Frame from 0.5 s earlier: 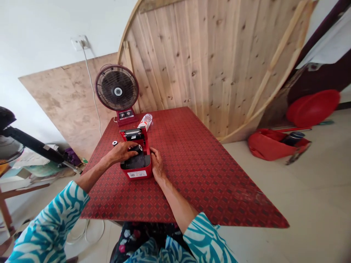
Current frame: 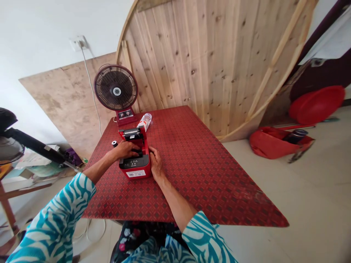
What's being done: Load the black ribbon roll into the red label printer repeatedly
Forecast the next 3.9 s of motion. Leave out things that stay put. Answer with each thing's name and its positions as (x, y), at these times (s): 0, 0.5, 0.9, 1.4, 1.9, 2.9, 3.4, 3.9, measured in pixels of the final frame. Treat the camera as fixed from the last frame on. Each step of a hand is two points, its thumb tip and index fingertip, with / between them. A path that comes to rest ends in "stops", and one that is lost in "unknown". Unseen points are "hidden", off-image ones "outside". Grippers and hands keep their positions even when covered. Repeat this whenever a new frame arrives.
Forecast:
black ribbon roll: (138, 153) (137, 154) (136, 154) (134, 155) (132, 157) hidden hidden hidden
red label printer with black lid: (135, 159) (135, 159) (136, 159) (139, 159) (140, 161) (139, 162) (141, 160) (144, 159)
left hand: (137, 154)/(139, 152) (133, 156)/(136, 156) (133, 161)/(136, 161) (132, 170)/(137, 168) (131, 174)/(138, 170) (127, 156)/(127, 148) (122, 156)/(128, 148) (131, 160)/(131, 147)
right hand: (150, 153)/(147, 147) (151, 153)/(148, 148) (151, 153)/(147, 148) (153, 150)/(151, 145) (150, 134)/(144, 140) (146, 150)/(148, 142) (152, 149)/(152, 145) unknown

